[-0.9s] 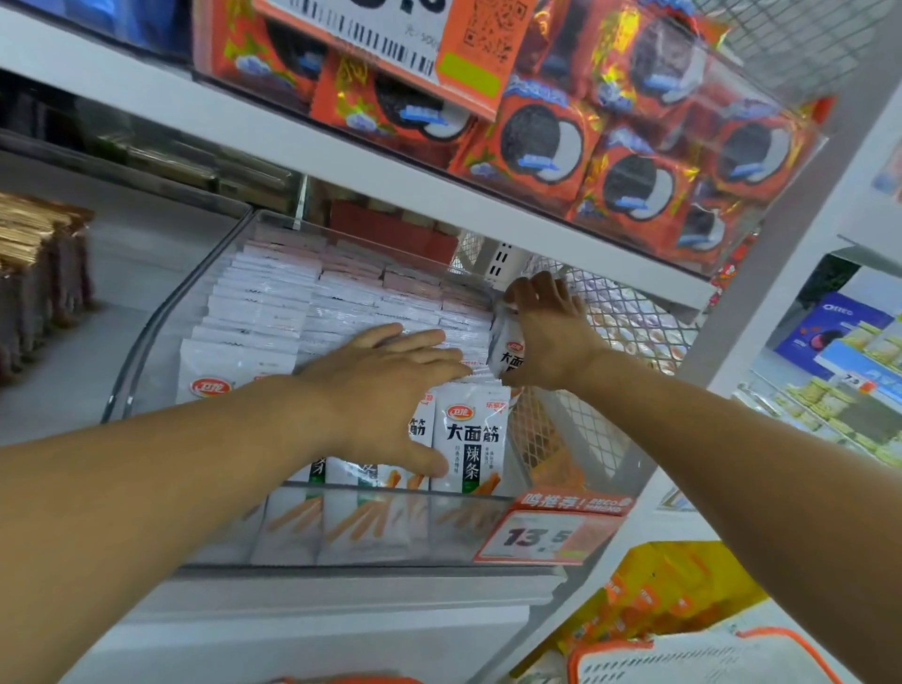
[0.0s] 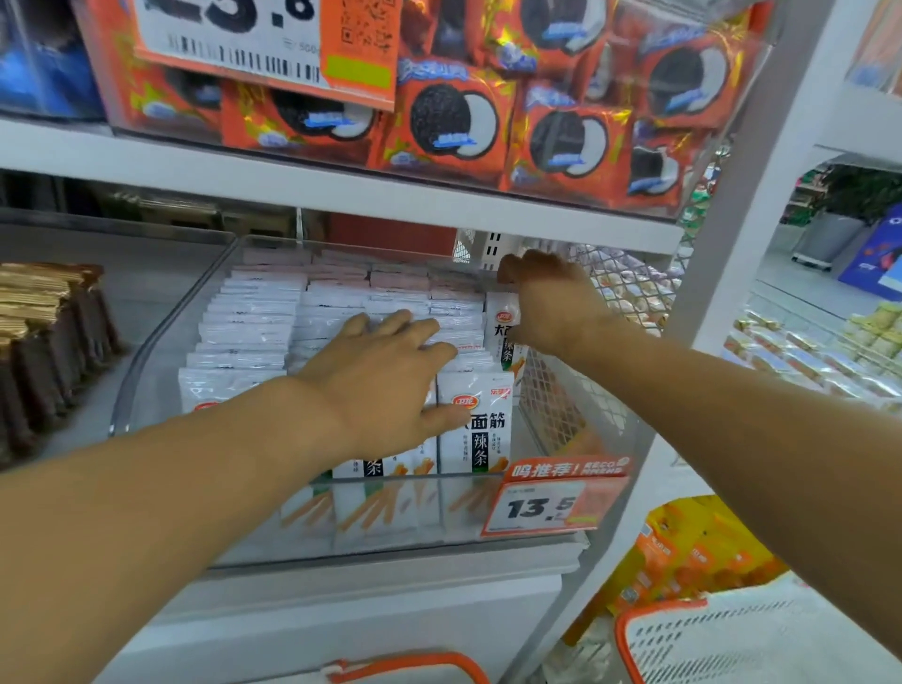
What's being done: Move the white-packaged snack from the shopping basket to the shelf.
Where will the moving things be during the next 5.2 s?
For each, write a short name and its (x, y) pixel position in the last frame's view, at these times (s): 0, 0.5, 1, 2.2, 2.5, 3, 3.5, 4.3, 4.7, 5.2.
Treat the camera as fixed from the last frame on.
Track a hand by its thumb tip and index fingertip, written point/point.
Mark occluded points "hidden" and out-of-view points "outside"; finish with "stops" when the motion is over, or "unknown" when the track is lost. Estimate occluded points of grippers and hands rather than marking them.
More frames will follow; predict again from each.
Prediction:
white snack packet: (395, 472) (389, 464) (387, 458) (403, 423) (404, 457) stops
left hand: (471, 405)/(458, 341) (440, 411)/(417, 330) (382, 413)/(362, 332) (303, 429)/(317, 363) (335, 419)/(325, 365) (415, 404)/(424, 347) (412, 398)/(418, 331) (344, 384)/(347, 332) (343, 375)/(345, 325) (178, 460)/(217, 416)
right hand: (519, 323)/(507, 278) (503, 327)/(507, 281) (517, 324)/(485, 271) (399, 415)/(394, 339) (400, 464)/(401, 358) (479, 442)/(475, 354) (466, 440)/(472, 311) (394, 430)/(380, 350) (473, 411)/(477, 326) (476, 372)/(483, 331)

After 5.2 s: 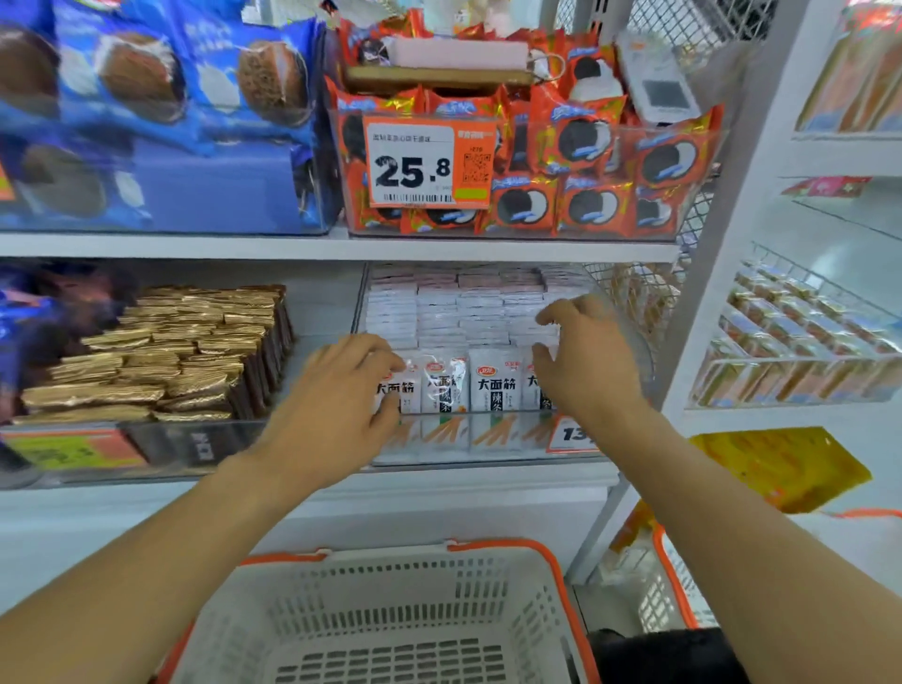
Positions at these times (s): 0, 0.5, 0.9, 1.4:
left hand: (393, 394)/(396, 374) (197, 381)/(195, 350) (186, 378)/(186, 347) (192, 376)/(184, 338)
right hand: (538, 344)/(542, 318) (192, 390)/(201, 353) (201, 307)/(282, 288) (201, 307)/(265, 295)

